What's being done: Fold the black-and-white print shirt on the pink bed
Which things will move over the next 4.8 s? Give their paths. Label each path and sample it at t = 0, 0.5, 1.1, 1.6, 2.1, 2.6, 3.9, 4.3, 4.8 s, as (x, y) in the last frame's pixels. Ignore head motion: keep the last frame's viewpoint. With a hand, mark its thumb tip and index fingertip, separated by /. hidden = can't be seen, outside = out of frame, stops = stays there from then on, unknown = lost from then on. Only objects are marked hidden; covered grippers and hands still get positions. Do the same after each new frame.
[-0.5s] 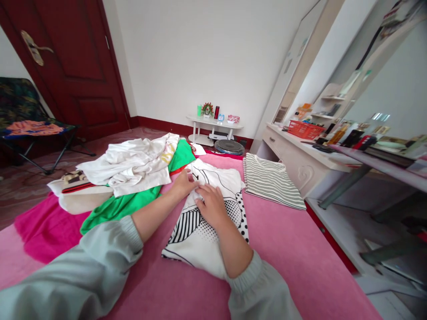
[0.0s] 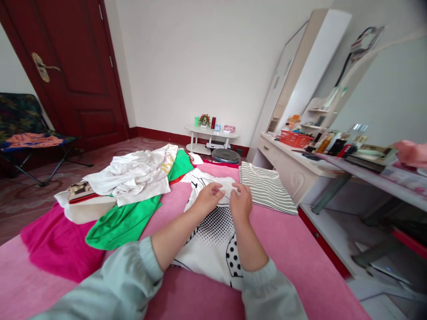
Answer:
left hand: (223, 193)/(222, 188) (223, 188)/(229, 182) (224, 203)/(227, 207) (225, 204)/(226, 207) (224, 207)/(230, 198) (224, 206)/(232, 207) (223, 211)/(236, 214) (222, 205)/(232, 203) (201, 197)/(206, 186)
right hand: (234, 192)/(232, 185) (211, 199)/(205, 197) (244, 187)/(239, 185) (245, 195)/(236, 191) (242, 186)/(239, 187) (244, 189)/(243, 187) (239, 184)/(238, 184) (238, 186)/(237, 186) (217, 187)/(217, 182)

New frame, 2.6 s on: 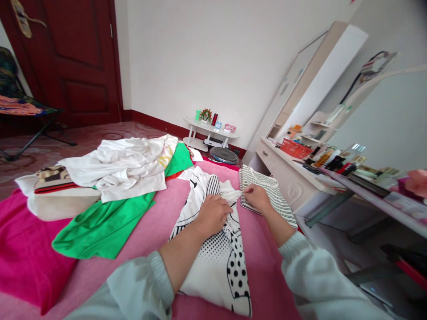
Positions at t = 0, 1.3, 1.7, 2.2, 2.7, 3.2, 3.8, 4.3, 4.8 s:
black-and-white print shirt: (215, 242) (214, 243) (213, 241) (213, 235) (214, 235) (214, 236) (215, 232) (214, 235) (210, 238)
left hand: (226, 213)/(234, 215) (224, 218)/(238, 223) (224, 211)/(236, 210) (202, 199)/(209, 188) (213, 200)/(218, 191) (214, 199)/(216, 188) (221, 209)/(215, 192) (183, 253)/(190, 232) (171, 254)/(166, 259)
right hand: (246, 195)/(245, 193) (241, 188)/(240, 189) (239, 191)/(239, 191) (219, 190)/(219, 184) (227, 202)/(225, 188) (229, 202)/(225, 191) (227, 203)/(232, 193) (248, 259)/(244, 257) (246, 278)/(251, 291)

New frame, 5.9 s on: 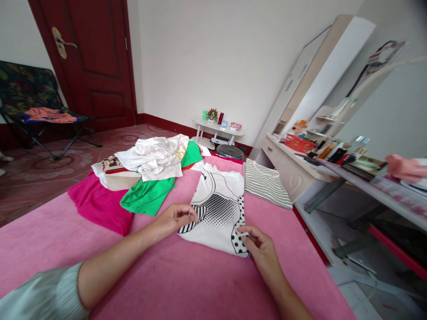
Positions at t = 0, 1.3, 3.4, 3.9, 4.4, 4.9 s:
black-and-white print shirt: (218, 209) (218, 216) (220, 200) (201, 154) (230, 226) (231, 237)
left hand: (195, 220)/(197, 222) (212, 203)/(213, 192) (187, 236)/(199, 236) (191, 186)/(205, 196) outside (226, 250)/(236, 242)
right hand: (242, 237)/(239, 231) (221, 179)/(224, 173) (202, 189)/(205, 185) (218, 153)/(217, 152) (260, 210)/(265, 202) (244, 228)/(233, 223)

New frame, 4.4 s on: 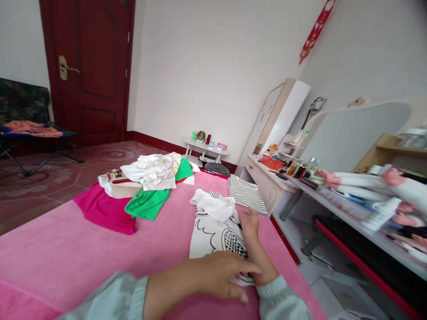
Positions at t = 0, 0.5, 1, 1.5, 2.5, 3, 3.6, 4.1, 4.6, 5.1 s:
left hand: (248, 301)/(264, 276) (215, 243)/(222, 236) (214, 244)/(221, 229) (216, 243)/(221, 232) (228, 218)/(228, 208) (230, 219)/(231, 210) (194, 191)/(195, 189) (201, 189)/(202, 189) (202, 185)/(204, 186) (205, 189)/(204, 186)
right hand: (241, 213)/(245, 207) (228, 226)/(220, 224) (229, 214)/(231, 204) (235, 216)/(233, 211) (235, 206)/(235, 200) (237, 204)/(232, 200) (220, 203)/(214, 199) (206, 212)/(198, 210) stops

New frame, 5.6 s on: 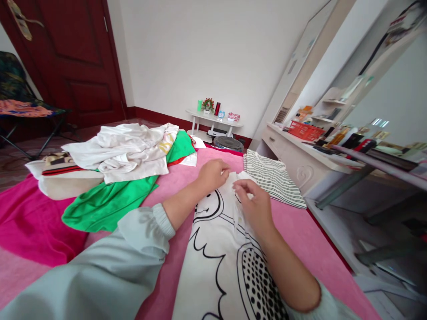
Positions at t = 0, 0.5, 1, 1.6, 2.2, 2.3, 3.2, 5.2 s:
black-and-white print shirt: (225, 240) (227, 244) (226, 241) (228, 238) (229, 242) (231, 244) (244, 251) (316, 156)
left hand: (227, 172)/(230, 171) (230, 188)/(229, 175) (225, 211)/(219, 192) (224, 213)/(218, 196) (206, 208)/(200, 197) (206, 213)/(198, 210) (229, 236)/(235, 243) (213, 178)/(216, 175)
right hand: (238, 188)/(232, 188) (237, 196)/(240, 186) (240, 204)/(243, 194) (247, 217)/(250, 205) (261, 223)/(267, 214) unknown

